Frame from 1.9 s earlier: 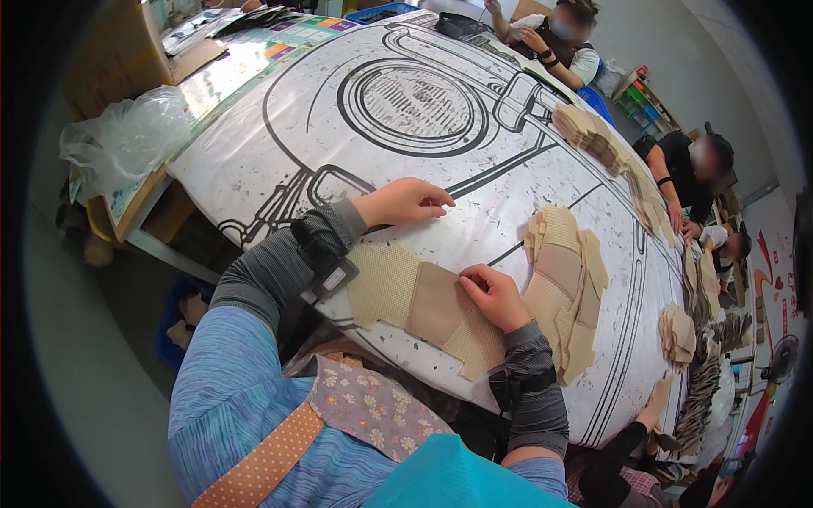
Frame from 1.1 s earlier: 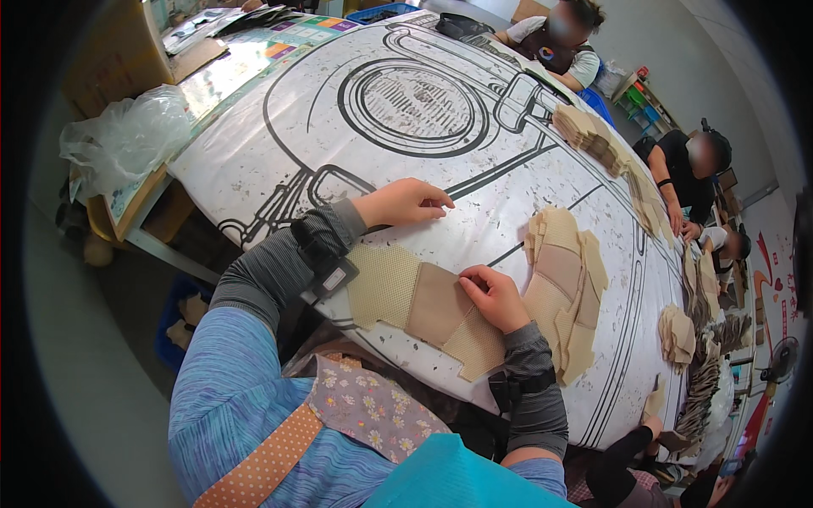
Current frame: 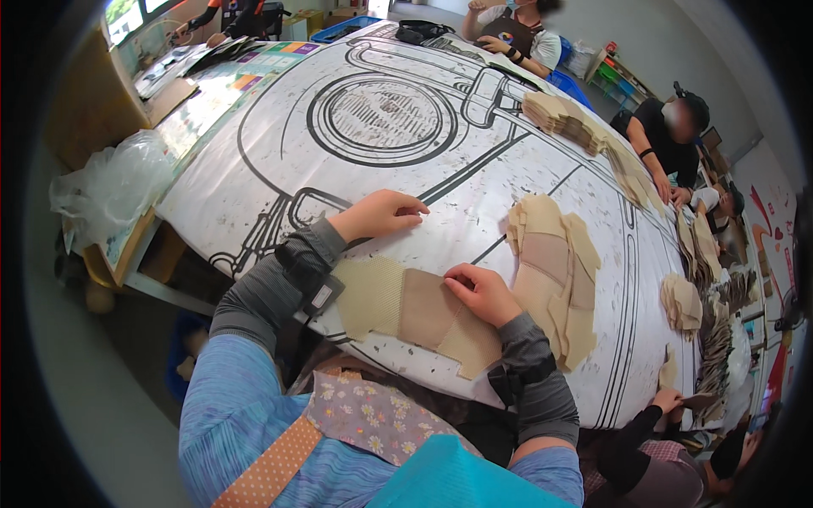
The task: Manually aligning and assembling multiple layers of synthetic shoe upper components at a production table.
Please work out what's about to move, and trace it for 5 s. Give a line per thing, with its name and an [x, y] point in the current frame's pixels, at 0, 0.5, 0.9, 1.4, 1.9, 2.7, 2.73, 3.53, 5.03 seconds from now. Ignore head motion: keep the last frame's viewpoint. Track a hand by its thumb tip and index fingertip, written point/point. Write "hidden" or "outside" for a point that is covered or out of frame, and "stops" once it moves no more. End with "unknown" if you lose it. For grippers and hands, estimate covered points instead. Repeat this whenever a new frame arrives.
grey shoe upper with black foam strip: hidden hidden hidden hidden hidden hidden hidden [477, 118] [410, 204]
right hand: [448, 282]/[447, 277] [446, 282]/[445, 277] [445, 282]/[443, 277] [445, 282]/[444, 276] [445, 282]/[443, 276] [441, 283]/[440, 276] [441, 283]/[440, 276] [441, 282]/[442, 277] [426, 288]/[436, 282]

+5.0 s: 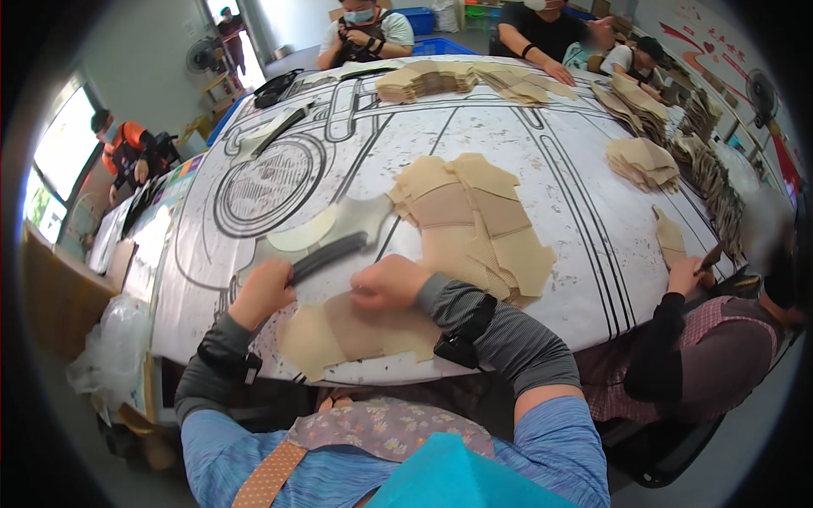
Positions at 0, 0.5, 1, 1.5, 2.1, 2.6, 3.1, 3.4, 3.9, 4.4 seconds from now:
grey shoe upper with black foam strip: [324, 237] [315, 285] [314, 292] stops
grey shoe upper with black foam strip: [271, 131] [271, 131] [271, 131] [271, 131] [271, 131] [279, 120] [263, 152] [264, 146] [378, 212] [380, 247]
left hand: [285, 289]/[285, 278] [270, 268]/[268, 263] [256, 164]/[254, 159] [259, 161]/[254, 161] [271, 158]/[267, 156] [254, 145]/[255, 142] [231, 178]/[230, 176] [225, 164]/[225, 159] [318, 270]/[328, 255] [337, 351]/[341, 337]
right hand: [357, 299]/[366, 290] [352, 304]/[367, 300] [355, 303]/[370, 299] [347, 305]/[361, 301] [352, 310]/[365, 305] [352, 311]/[362, 306] [359, 316]/[368, 310] [353, 304]/[346, 294] [382, 226]/[369, 218] [401, 246]/[393, 237]

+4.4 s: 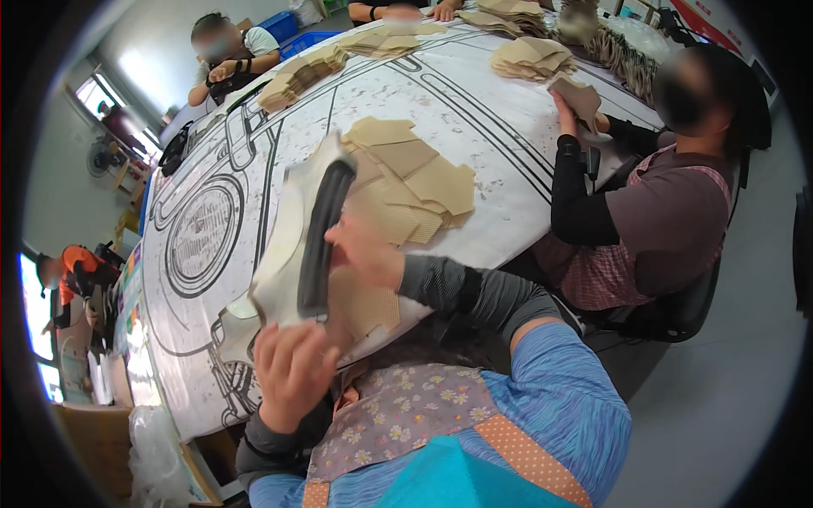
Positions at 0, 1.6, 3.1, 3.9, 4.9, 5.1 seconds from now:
beige mesh lining with brown center panel: [356, 311] [346, 340] [291, 285] [342, 321] stops
grey shoe upper with black foam strip: [238, 330] [238, 330] [238, 330] [238, 330] [382, 337] [382, 340]
grey shoe upper with black foam strip: [309, 235] [468, 91] stops
left hand: [316, 342]/[311, 327] [272, 344]/[263, 333] [265, 303]/[248, 270] [294, 346]/[303, 312] [297, 342]/[306, 310] [295, 339]/[303, 310]
right hand: [328, 226]/[319, 222] [368, 318]/[365, 300] [306, 233]/[302, 226] [344, 290]/[323, 290] [336, 290]/[323, 287] [333, 288]/[319, 285]

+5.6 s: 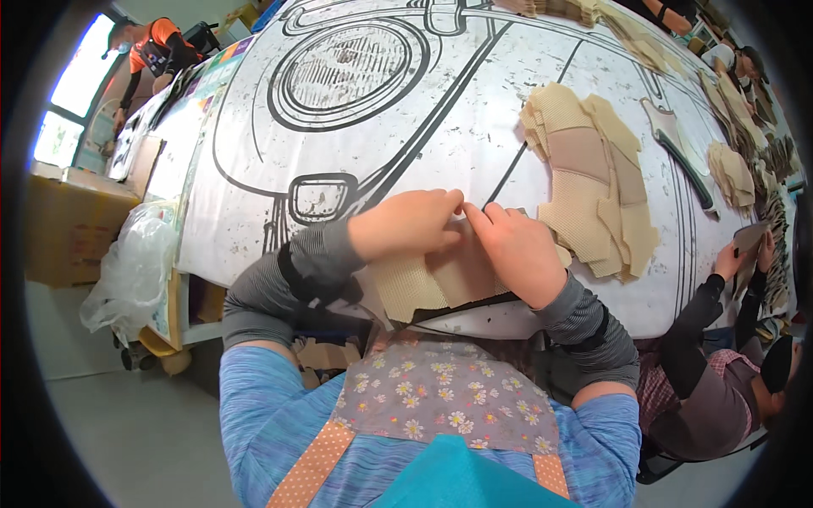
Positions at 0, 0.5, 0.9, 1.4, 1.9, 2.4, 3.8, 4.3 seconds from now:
beige mesh lining with brown center panel: [457, 271] [468, 283] [470, 295] [466, 295] [468, 303] [470, 307] [481, 242] [508, 272]
grey shoe upper with black foam strip: [467, 311] [509, 230] [516, 233] [515, 229] [511, 243] [510, 248] [377, 163] [438, 193]
left hand: [456, 235]/[448, 212] [475, 261]/[496, 230] [466, 269]/[482, 250] [477, 261]/[479, 248] [481, 273]/[498, 255] [492, 275]/[493, 265] [409, 193]/[393, 176] [455, 293]/[453, 289]
right hand: [488, 236]/[480, 219] [507, 258]/[520, 247] [510, 259]/[521, 254] [523, 267]/[539, 265] [530, 259]/[549, 260] [531, 257]/[554, 244] [499, 216]/[509, 201] [493, 214]/[502, 201]

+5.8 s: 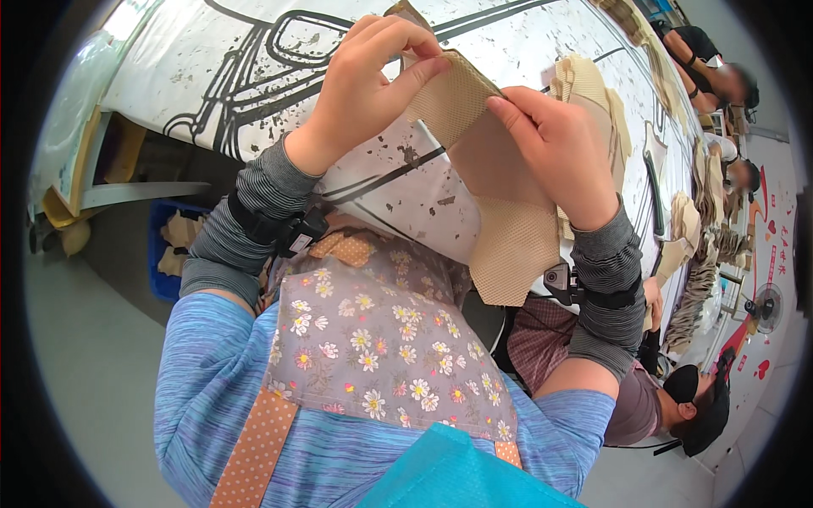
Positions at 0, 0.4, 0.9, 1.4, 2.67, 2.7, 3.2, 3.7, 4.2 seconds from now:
beige mesh lining with brown center panel: [493, 160] [491, 163] [465, 165] [452, 156] [413, 268] [413, 269] [404, 259] [407, 255] [413, 244]
grey shoe upper with black foam strip: [413, 23] [471, 69] [410, 195] [370, 127] [397, 156] [398, 152] [350, 275] [349, 268] [353, 258]
left hand: [435, 66]/[430, 52] [435, 60]/[438, 41] [450, 39]/[453, 16] [417, 219]/[445, 143] [378, 267]/[414, 252] [379, 268]/[414, 253] [364, 217]/[406, 192] [367, 203]/[406, 175] [376, 213]/[405, 172]
right hand: [497, 105]/[503, 113] [500, 118]/[501, 112] [483, 112]/[474, 114] [460, 120]/[470, 114] [444, 206]/[439, 191] [443, 205]/[439, 188] [416, 153]/[421, 139] [416, 130]/[430, 121] [458, 222]/[444, 198]

